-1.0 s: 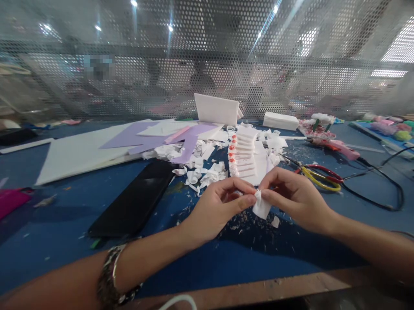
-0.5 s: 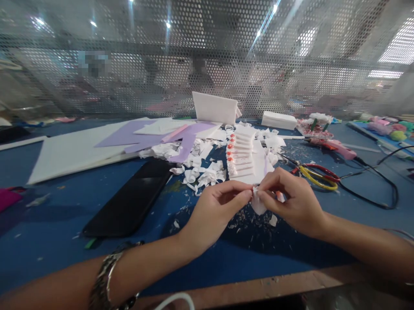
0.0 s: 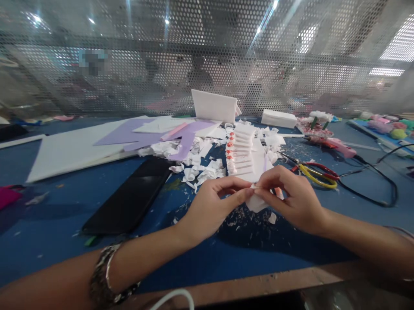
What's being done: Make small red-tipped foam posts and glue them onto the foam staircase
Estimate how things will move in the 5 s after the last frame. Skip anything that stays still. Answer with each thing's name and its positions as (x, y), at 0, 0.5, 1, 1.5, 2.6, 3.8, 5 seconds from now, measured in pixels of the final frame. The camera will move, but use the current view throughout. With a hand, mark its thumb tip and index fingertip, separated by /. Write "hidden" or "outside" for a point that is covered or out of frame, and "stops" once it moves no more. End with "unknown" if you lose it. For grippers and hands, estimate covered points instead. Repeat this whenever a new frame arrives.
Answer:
left hand: (256, 192)/(256, 193) (256, 193)/(254, 198) (254, 191)/(252, 199) (254, 189)/(253, 196) (256, 196)/(253, 201) (251, 193)/(251, 193) (256, 193)/(248, 196)
right hand: (257, 192)/(259, 191) (260, 198)/(252, 196) (260, 198)/(250, 195) (262, 196)/(249, 198) (258, 198)/(257, 196) (259, 194)/(262, 195) (262, 201)/(249, 197)

